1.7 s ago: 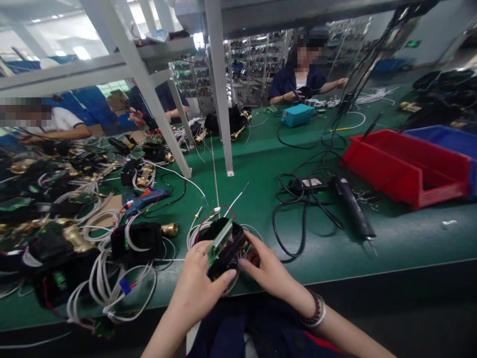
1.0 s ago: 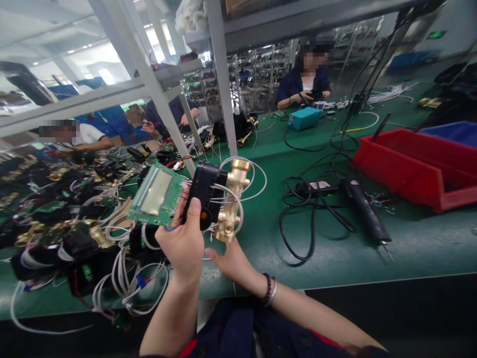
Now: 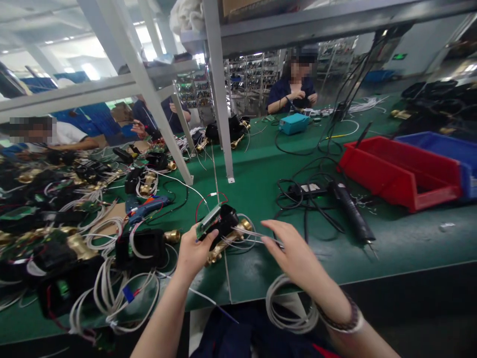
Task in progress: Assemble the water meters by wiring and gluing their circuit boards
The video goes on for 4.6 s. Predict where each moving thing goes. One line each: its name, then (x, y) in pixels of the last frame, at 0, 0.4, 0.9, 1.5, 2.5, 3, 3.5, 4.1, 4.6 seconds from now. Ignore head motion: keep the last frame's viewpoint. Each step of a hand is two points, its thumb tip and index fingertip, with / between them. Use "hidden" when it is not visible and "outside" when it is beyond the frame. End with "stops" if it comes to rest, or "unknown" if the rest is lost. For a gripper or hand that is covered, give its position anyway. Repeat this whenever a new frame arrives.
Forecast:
black water meter with brass pipe and wired circuit board: (224, 227) (230, 237) (230, 241) (227, 244) (225, 245) (214, 242) (263, 257) (309, 249) (265, 273)
left hand: (218, 230)/(215, 225) (222, 227)/(224, 235) (211, 227)/(216, 228) (184, 233)/(196, 235) (173, 239)/(187, 236) (159, 241)/(172, 238) (177, 280)/(200, 273) (226, 286)/(241, 270) (209, 226)/(220, 223)
right hand: (264, 239)/(261, 228) (243, 244)/(245, 251) (249, 250)/(248, 252) (262, 257)/(258, 246) (256, 271)/(260, 272) (220, 254)/(224, 247) (273, 246)/(274, 246) (319, 249)/(317, 241) (277, 286)/(272, 285)

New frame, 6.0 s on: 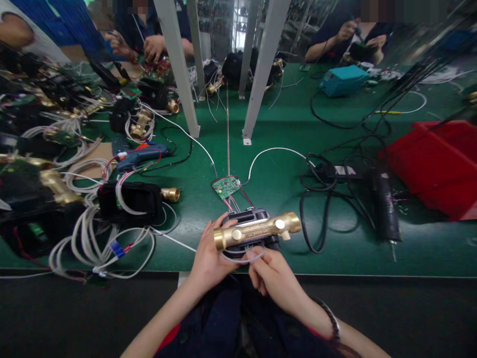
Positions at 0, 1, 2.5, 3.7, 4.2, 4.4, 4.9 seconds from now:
left hand: (243, 256)/(237, 224) (241, 256)/(236, 223) (244, 254)/(227, 218) unknown
right hand: (243, 251)/(246, 270) (248, 265)/(249, 281) (261, 272)/(247, 267) (423, 198)/(406, 191) (407, 191)/(405, 193) (420, 189)/(416, 192) (341, 247)/(339, 242)

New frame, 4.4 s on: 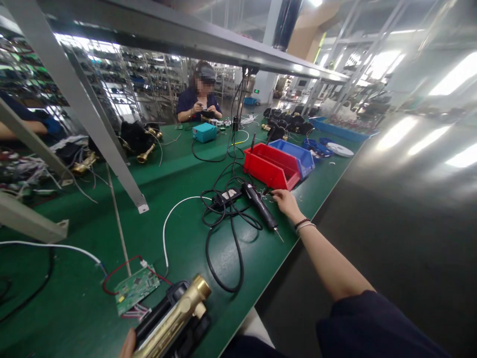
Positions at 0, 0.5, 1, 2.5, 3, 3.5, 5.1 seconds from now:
black water meter with brass pipe and wired circuit board: hidden (168, 345) (172, 335) hidden hidden (170, 339) (174, 336)
black electric screwdriver: (260, 207) (260, 207) (260, 207) (260, 207) (260, 207) (260, 207) (281, 205)
right hand: (269, 192)/(270, 193) (230, 301)/(228, 294) outside (276, 201)/(277, 199) (267, 201)/(270, 203) (245, 273)/(248, 277) (272, 201)/(260, 208)

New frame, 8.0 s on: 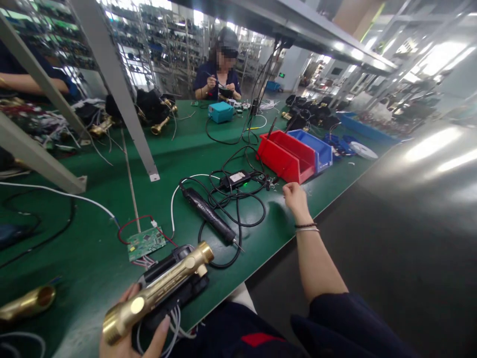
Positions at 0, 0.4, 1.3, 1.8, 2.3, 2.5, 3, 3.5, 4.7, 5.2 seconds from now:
black water meter with brass pipe and wired circuit board: (165, 288) (178, 285) (180, 282) (177, 283) (180, 283) (180, 283) (181, 283) (177, 283) (141, 298) (164, 292)
black electric screwdriver: (209, 215) (209, 215) (209, 215) (208, 211) (189, 259) outside outside (137, 338) (157, 294) (157, 294)
left hand: (159, 312)/(143, 282) (173, 318)/(151, 278) (176, 323)/(151, 281) (161, 314)/(151, 281) (164, 315)/(155, 279) (166, 315)/(155, 278) (168, 316)/(158, 278) (167, 316)/(159, 284) (101, 345)/(142, 304) (140, 315)/(157, 311)
right hand: (283, 187)/(282, 188) (183, 328)/(185, 329) (193, 310)/(173, 309) (211, 227)/(209, 208) unknown

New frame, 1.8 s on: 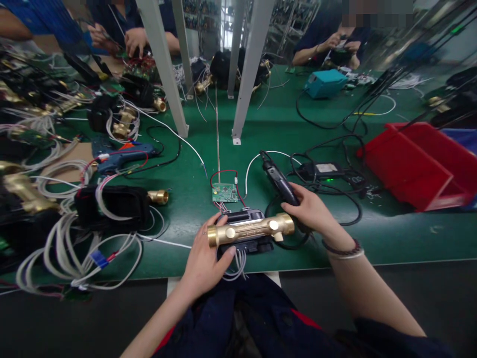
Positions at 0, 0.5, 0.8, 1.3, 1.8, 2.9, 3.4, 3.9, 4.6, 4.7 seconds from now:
black water meter with brass pipe and wired circuit board: (247, 232) (247, 233) (247, 233) (248, 234) (244, 232) (225, 227) (231, 233) (199, 224) (195, 222) (192, 223)
black electric screwdriver: (283, 187) (288, 219) (296, 281) (273, 268) (297, 253) (294, 230) stops
left hand: (230, 246)/(227, 220) (229, 247)/(228, 220) (231, 249)/(229, 219) (231, 250)/(230, 220) (230, 249)/(230, 225) (202, 240)/(217, 232) (213, 238)/(222, 242) (170, 223)/(176, 214) (175, 235)/(173, 214) (176, 255)/(167, 234)

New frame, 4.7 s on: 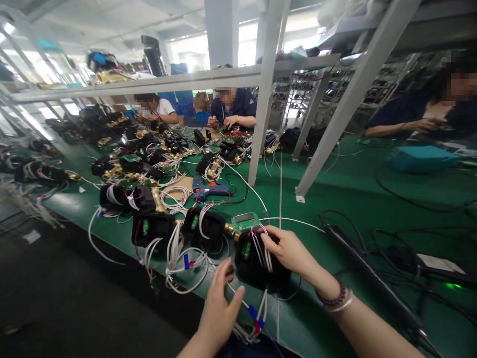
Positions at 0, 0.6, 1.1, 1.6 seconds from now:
black water meter with brass pipe and wired circuit board: (261, 260) (305, 262) (283, 239) (257, 251)
left hand: (238, 284)/(231, 261) outside/(274, 353) (246, 238)/(248, 234) (191, 260)/(187, 249)
right hand: (261, 235)/(254, 236) (307, 238)/(297, 231) (297, 226)/(293, 216) (259, 224)/(254, 221)

